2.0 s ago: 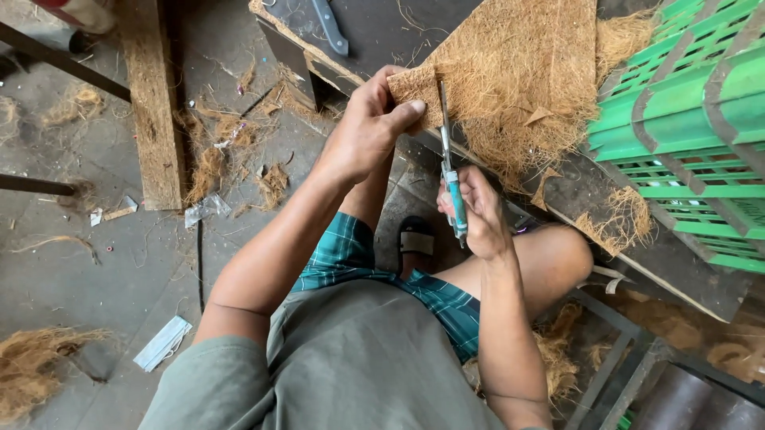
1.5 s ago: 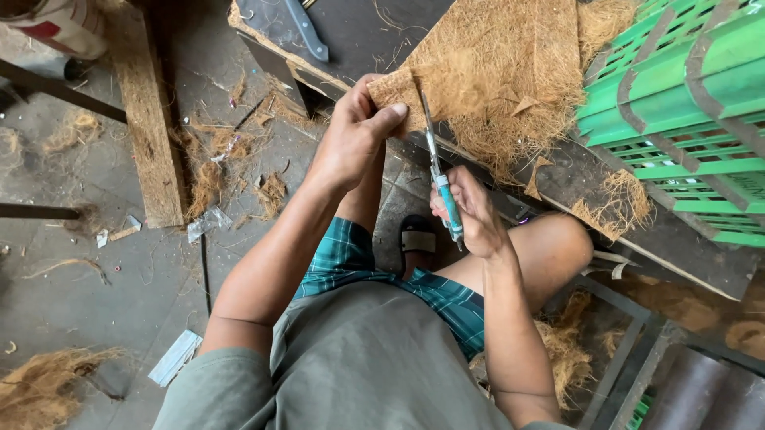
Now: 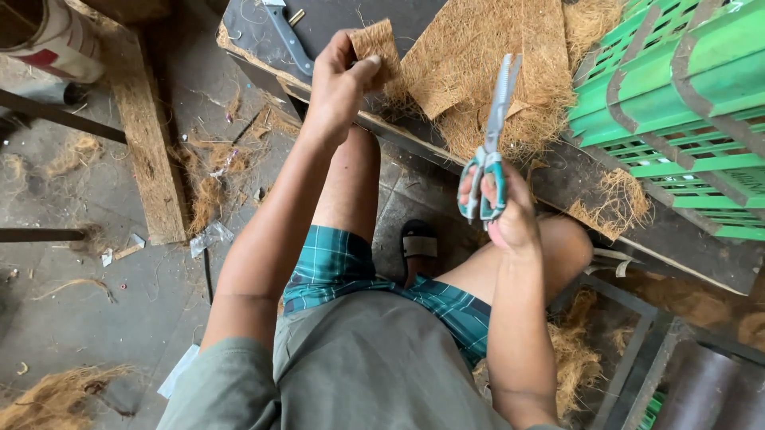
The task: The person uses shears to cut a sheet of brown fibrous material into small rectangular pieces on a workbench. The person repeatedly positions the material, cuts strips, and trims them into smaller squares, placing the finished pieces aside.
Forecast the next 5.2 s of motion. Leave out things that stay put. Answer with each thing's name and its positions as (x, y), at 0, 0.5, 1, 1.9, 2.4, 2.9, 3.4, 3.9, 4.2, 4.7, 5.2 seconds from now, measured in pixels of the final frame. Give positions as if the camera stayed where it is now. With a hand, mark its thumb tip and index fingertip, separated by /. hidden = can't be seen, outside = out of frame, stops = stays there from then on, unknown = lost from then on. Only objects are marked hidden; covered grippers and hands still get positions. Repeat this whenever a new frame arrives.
teal-handled shears: (491, 149) (508, 82) stops
brown fiber square: (375, 50) (380, 65) (370, 31) (377, 21) (380, 17) (384, 42) (403, 127) (407, 163) (430, 187) (428, 194) (431, 198)
frayed brown fiber piece: (435, 91) (435, 91) (435, 92) (569, 157) (543, 26) (562, 160) (553, 174) (575, 178) (485, 207) (446, 210) (446, 210)
left hand: (372, 60)/(376, 47) (375, 73)/(367, 70) (364, 37)/(350, 5) (368, 26)/(366, 0) (373, 23)/(370, 4) (375, 42)/(368, 33) (386, 131)/(394, 127) (394, 165)/(402, 171) (418, 184)/(422, 190) (415, 195)/(424, 180) (434, 204)/(425, 174)
right hand: (482, 179)/(476, 163) (507, 110)/(516, 107) (457, 96)/(447, 84) (604, 165)/(597, 149) (551, 54)/(562, 30) (571, 166)/(595, 146) (564, 172)/(587, 156) (596, 177)/(607, 172) (503, 190)/(515, 167) (453, 196)/(459, 184) (446, 198)/(453, 189)

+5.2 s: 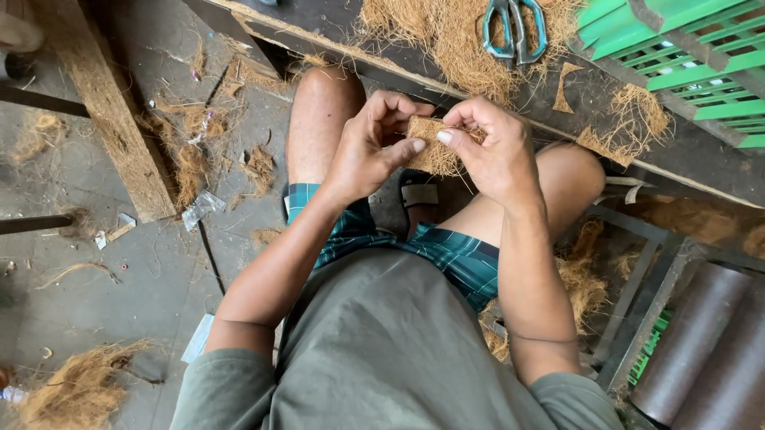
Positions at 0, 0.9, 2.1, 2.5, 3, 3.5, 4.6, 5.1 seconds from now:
teal-handled shears: (513, 21) (510, 9) (433, 136) (404, 177) (401, 150) (402, 110) (404, 97) (429, 66)
brown fiber square: (423, 139) (390, 104) (353, 25) (319, 24) outside outside outside outside
frayed brown fiber piece: (440, 148) (410, 96) (393, 19) (346, 24) outside outside outside outside
left hand: (427, 145)/(414, 111) (382, 104)/(356, 68) (349, 46)/(323, 5) (333, 60)/(332, 60) (326, 6)/(321, 2) (341, 25)/(346, 25) (359, 36)/(366, 40) (346, 14)/outside
right hand: (440, 136)/(446, 125) (534, 55)/(544, 32) (436, 182)/(432, 168) (418, 206)/(405, 202) (424, 170)/(407, 177) (421, 134)/(402, 142) (403, 134)/(403, 125) (425, 113)/(431, 106)

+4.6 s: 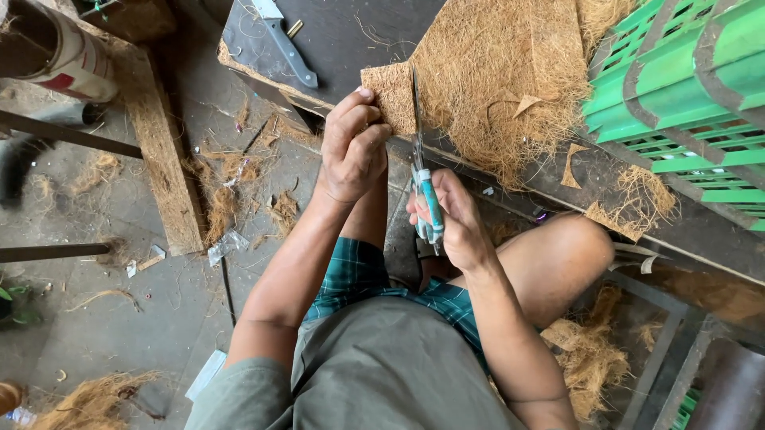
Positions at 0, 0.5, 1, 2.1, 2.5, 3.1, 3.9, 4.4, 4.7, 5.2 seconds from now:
teal-handled shears: (421, 170) (444, 144) (539, 124) (541, 134) stops
brown fiber square: (390, 98) (391, 84) (389, 85) (438, 125) (442, 126) (448, 136) (470, 160) (464, 162) (459, 163) (432, 150)
frayed brown fiber piece: (397, 98) (398, 84) hidden (562, 105) (553, 123) (468, 143) (487, 153) (475, 163) (470, 164) (514, 159)
left hand: (385, 126)/(390, 128) (375, 103)/(374, 92) (385, 93)/(373, 71) (430, 123)/(421, 99) (434, 127)/(424, 102) (448, 142)/(437, 115) (462, 179)/(463, 139) (471, 178)/(459, 144) (463, 170)/(456, 144) (423, 148)/(430, 140)
right hand: (418, 202)/(419, 193) (439, 184)/(445, 178) (541, 158)/(559, 147) (576, 112)/(580, 104) (569, 124)/(574, 117) (478, 133)/(480, 129) (481, 157)/(500, 125) (480, 184)/(483, 158) (467, 188)/(480, 154) (534, 175)/(534, 160)

